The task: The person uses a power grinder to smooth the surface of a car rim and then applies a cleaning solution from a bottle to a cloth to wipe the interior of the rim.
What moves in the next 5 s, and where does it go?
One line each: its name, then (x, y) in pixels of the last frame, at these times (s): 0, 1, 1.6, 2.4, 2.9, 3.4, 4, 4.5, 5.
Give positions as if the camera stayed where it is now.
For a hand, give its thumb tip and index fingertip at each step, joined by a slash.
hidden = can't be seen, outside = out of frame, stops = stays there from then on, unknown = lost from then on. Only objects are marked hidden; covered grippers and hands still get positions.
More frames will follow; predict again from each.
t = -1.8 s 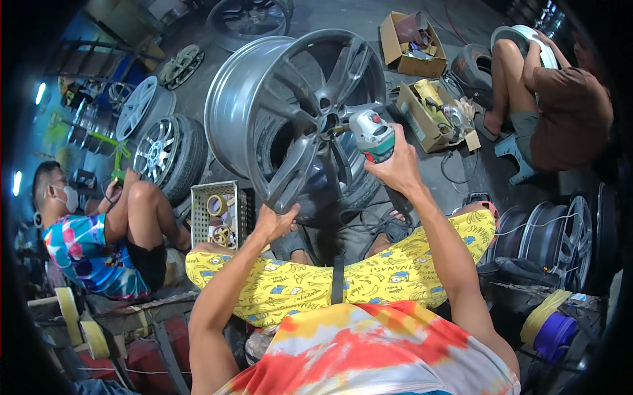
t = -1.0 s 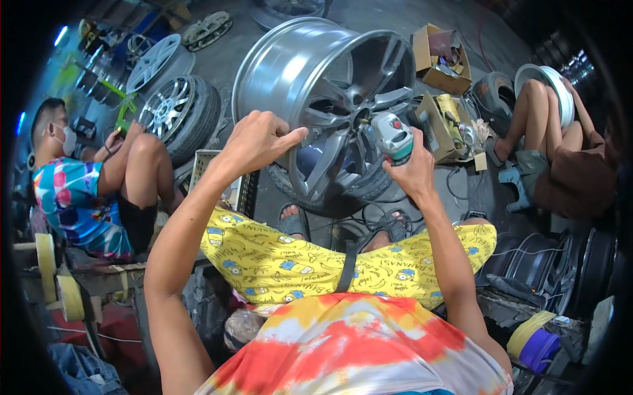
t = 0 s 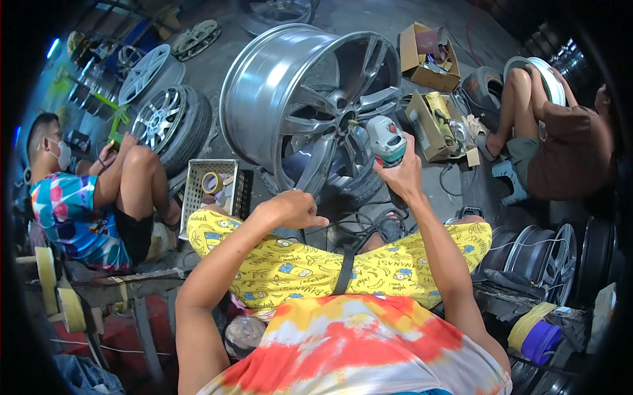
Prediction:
gray alloy car rim: (311, 111) (311, 114) (311, 113) (320, 106) (313, 110) (308, 116) (311, 114) (313, 114) (323, 114)
teal and silver power grinder: (387, 144) (388, 148) (411, 153) (530, 181) (454, 202) (421, 194) (431, 187) stops
left hand: (326, 222)/(305, 218) (333, 232)/(316, 228) (333, 229)/(319, 222) (338, 234)/(325, 226) (322, 246)/(312, 239) (323, 242)/(311, 239) (332, 237)/(321, 233) (331, 238)/(321, 234) (347, 232)/(340, 229)
right hand: (378, 159)/(399, 132) (378, 159)/(401, 132) (396, 166)/(414, 138) (506, 164)/(512, 158) (451, 188)/(439, 188) (412, 182)/(413, 185) (456, 185)/(461, 192) (478, 230)/(478, 238) (478, 231)/(477, 241)

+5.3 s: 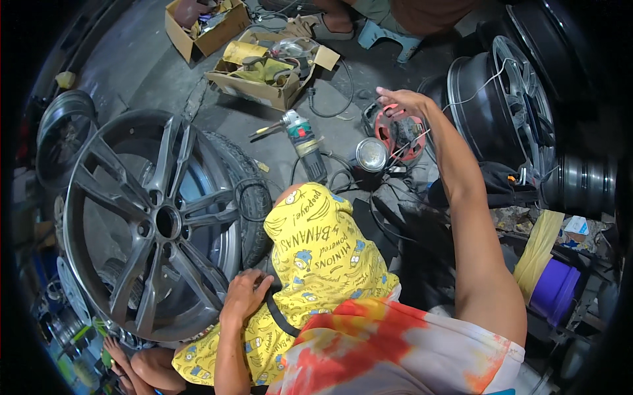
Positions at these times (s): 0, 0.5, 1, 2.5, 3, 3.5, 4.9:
black grinder plug with cord: (384, 107) (360, 123) stops
white charger with cable: hidden hidden hidden (418, 117) (413, 116) (415, 108) (409, 170)
right hand: (383, 92)/(385, 104) (408, 121)/(413, 122) (399, 170)/(402, 167) (426, 109)/(429, 110) (422, 110)/(425, 110) (420, 101)/(422, 101) (414, 154)/(415, 156)

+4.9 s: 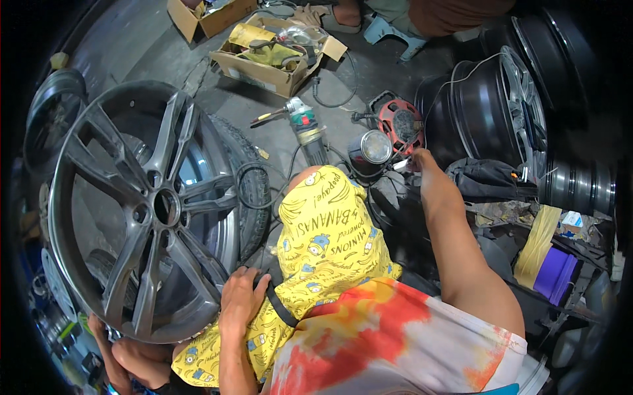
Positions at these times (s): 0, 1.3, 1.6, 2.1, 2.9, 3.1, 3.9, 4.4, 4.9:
gray alloy car rim: (146, 210) (144, 214) (143, 213) (143, 214) (141, 222) (141, 219) (128, 299) (132, 234) (119, 224)
black power cord with plug: (336, 105) (401, 90) (414, 130) (411, 122) (398, 115) hidden hidden hidden hidden
left hand: (266, 275)/(258, 272) (268, 275)/(260, 272) (265, 278)/(258, 274) (262, 280)/(255, 276) (268, 276)/(259, 271) (270, 277)/(259, 273) (84, 294)/(73, 289) (62, 260)/(61, 261) (52, 272)/(61, 281)
right hand: (407, 150)/(408, 152) (404, 75)/(405, 79) (424, 118)/(424, 124) (417, 113)/(421, 120) (402, 106)/(407, 105) (401, 104)/(409, 102) (192, 132)/(189, 124) (219, 162)/(224, 151) (247, 165)/(252, 153)

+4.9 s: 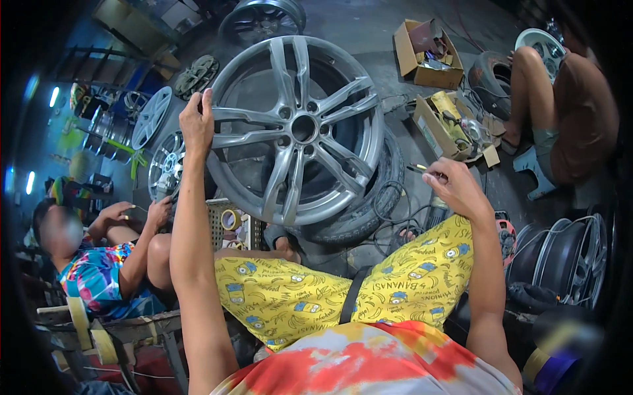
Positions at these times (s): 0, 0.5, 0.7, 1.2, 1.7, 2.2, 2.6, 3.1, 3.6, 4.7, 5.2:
gray alloy car rim: (295, 130) (290, 132) (290, 132) (297, 138) (287, 152) (268, 163) (282, 158) (309, 146) (304, 144) (397, 141) (411, 147)
left hand: (208, 88)/(202, 103) (204, 93)/(202, 106) (206, 90)/(204, 105) (226, 94)/(222, 109) (277, 109)/(267, 119) (269, 110)/(260, 117) (269, 113)/(261, 119) (262, 109)/(246, 123) (213, 110)/(216, 122) (271, 175)/(270, 176) (259, 184)/(260, 183)
right hand: (427, 176)/(430, 174) (422, 184)/(427, 182) (422, 182)/(426, 179) (429, 184)/(433, 180) (406, 187)/(411, 183) (414, 179)/(415, 170) (439, 176)/(445, 163) (402, 106)/(409, 101) (325, 102)/(332, 102) (481, 111)/(470, 114) (483, 109)/(474, 113)

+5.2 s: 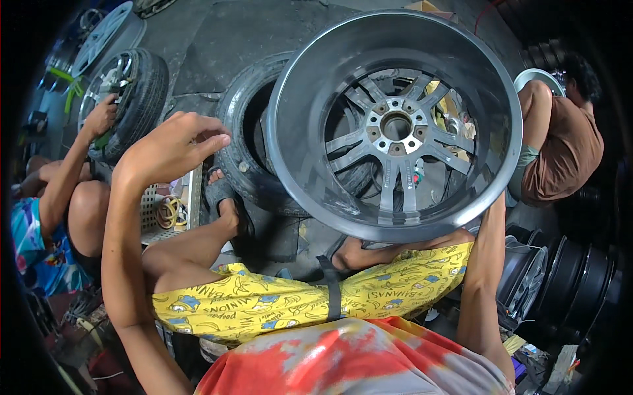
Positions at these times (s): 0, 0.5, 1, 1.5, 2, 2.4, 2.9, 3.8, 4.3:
gray alloy car rim: (396, 126) (383, 119) (380, 112) (374, 110) (366, 105) (369, 111) (358, 103) (338, 94) (326, 94)
left hand: (222, 139)/(220, 134) (233, 134)/(228, 129) (232, 141)/(228, 134) (214, 160)/(210, 156) (349, 0)/outside (345, 9)/outside outside (238, 23)/(242, 12) (219, 27)/(209, 14)
right hand: (487, 122)/(476, 121) (490, 119)/(475, 120) (492, 105)/(473, 113) (484, 98)/(471, 110) (479, 71)/(471, 73) (456, 61)/(451, 71) (459, 95)/(457, 99) outside (449, 33)/(450, 43)

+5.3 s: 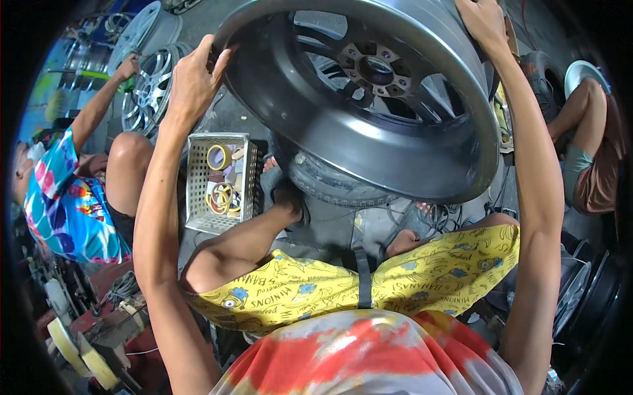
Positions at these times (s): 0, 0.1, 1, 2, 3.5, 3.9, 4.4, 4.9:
gray alloy car rim: (361, 89) (361, 86) (358, 77) (345, 76) (338, 58) stops
left hand: (229, 50)/(218, 42) (225, 49)/(215, 41) (250, 32)/(221, 36) (280, 156)/(256, 162) (248, 275)/(243, 279) (253, 289)/(248, 285) (73, 285)/(59, 277) (114, 309)/(68, 216)
right hand: outside outside (514, 59)/(495, 50) (472, 43)/(474, 21) (514, 72)/(508, 69) (533, 77)/(521, 64) (371, 246)/(353, 203) (469, 251)/(448, 193)

